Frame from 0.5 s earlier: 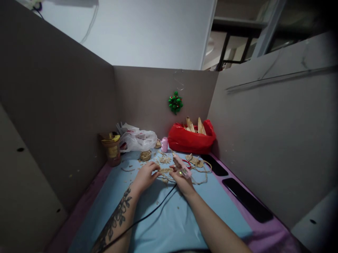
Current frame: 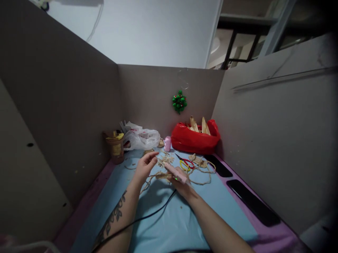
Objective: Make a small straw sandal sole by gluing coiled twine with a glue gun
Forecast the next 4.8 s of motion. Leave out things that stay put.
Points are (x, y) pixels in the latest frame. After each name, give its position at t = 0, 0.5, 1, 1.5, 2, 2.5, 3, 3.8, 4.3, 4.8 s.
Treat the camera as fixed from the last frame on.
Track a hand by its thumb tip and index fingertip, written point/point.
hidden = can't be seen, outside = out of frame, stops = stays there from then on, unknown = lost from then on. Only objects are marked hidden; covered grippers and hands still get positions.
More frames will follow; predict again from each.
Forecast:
pink glue gun: (177, 174) (177, 172) (179, 170) (181, 171) (183, 172) (182, 170) (183, 171) (184, 173) (182, 174) (189, 172)
coiled twine sandal sole: (164, 176) (164, 175) (165, 173) (166, 172) (168, 170) (168, 171) (168, 170) (169, 171) (169, 174) (173, 167)
left hand: (157, 158)/(158, 156) (147, 160)/(147, 154) (157, 164)/(159, 165) (159, 177)/(160, 174) (161, 172)/(163, 165) (162, 172)/(162, 170) (161, 172)/(162, 170) (165, 172)/(165, 169) (165, 173)/(166, 171) (169, 171)/(169, 172)

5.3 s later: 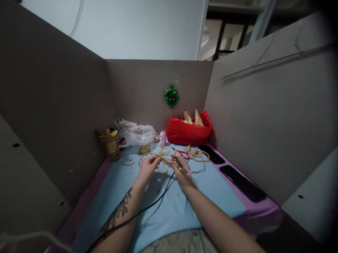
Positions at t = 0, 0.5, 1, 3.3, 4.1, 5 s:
pink glue gun: (182, 163) (175, 162) (169, 162) (183, 156) hidden (185, 155)
coiled twine sandal sole: (166, 160) (166, 172) (166, 175) (172, 167) (169, 165) (172, 165)
left hand: (161, 158)/(161, 161) (163, 167)/(163, 172) (162, 169)/(164, 172) (172, 167)/(173, 173) (166, 168)/(167, 172) (168, 167)/(171, 164)
right hand: (171, 162)/(172, 156) (164, 167)/(165, 166) (163, 171)/(164, 169) (171, 159)/(173, 160) unknown

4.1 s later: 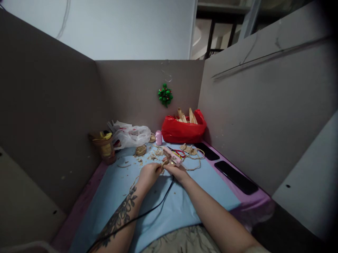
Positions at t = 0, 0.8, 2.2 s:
left hand: (161, 168)/(163, 172) (164, 166)/(166, 164) (167, 168)/(169, 163)

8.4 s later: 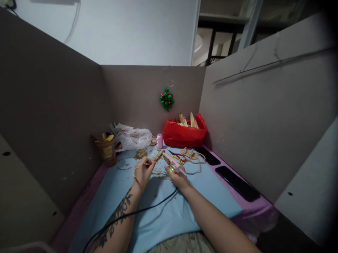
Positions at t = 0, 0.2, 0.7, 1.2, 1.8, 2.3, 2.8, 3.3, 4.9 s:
pink glue gun: (174, 163) (173, 163) (172, 165) (171, 166) (169, 167) (169, 167) (168, 167) (169, 166) (183, 155)
coiled twine sandal sole: (158, 156) (158, 156) (158, 155) (158, 155) (158, 155) (158, 155) (158, 154) (157, 153) (171, 158)
left hand: (155, 162)/(151, 165) (155, 162)/(151, 165) (155, 161)/(151, 165) (155, 161)/(151, 165) (154, 161)/(150, 165) (155, 161)/(150, 165) (154, 160)/(150, 164) (152, 160)/(148, 164) (159, 169)/(159, 173)
right hand: (167, 168)/(167, 170) (166, 168)/(165, 167) (165, 169)/(163, 164) (165, 170)/(163, 166) (164, 172)/(162, 168) (163, 173)/(162, 172) (162, 174)/(158, 164) (163, 172)/(161, 164) (170, 158)/(173, 154)

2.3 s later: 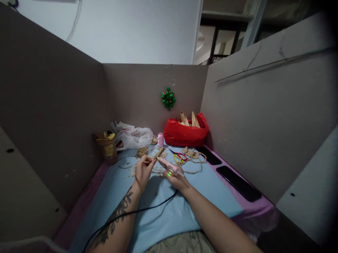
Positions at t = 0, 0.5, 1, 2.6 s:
pink glue gun: (170, 166) (169, 166) (170, 165) (184, 154)
coiled twine sandal sole: (159, 154) (159, 153) (158, 152) (172, 157)
left hand: (156, 160)/(151, 163) (155, 159)/(151, 163) (153, 159)/(149, 162) (161, 168)/(160, 172)
right hand: (164, 172)/(163, 171) (163, 173)/(159, 163) (164, 170)/(162, 163) (171, 157)/(174, 154)

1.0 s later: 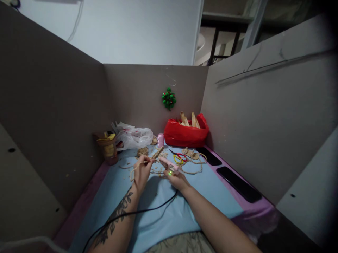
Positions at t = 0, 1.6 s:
pink glue gun: (170, 166) (184, 155)
coiled twine sandal sole: (158, 153) (172, 157)
left hand: (153, 159)/(150, 163) (161, 168)/(160, 172)
right hand: (164, 171)/(162, 163) (172, 158)/(174, 154)

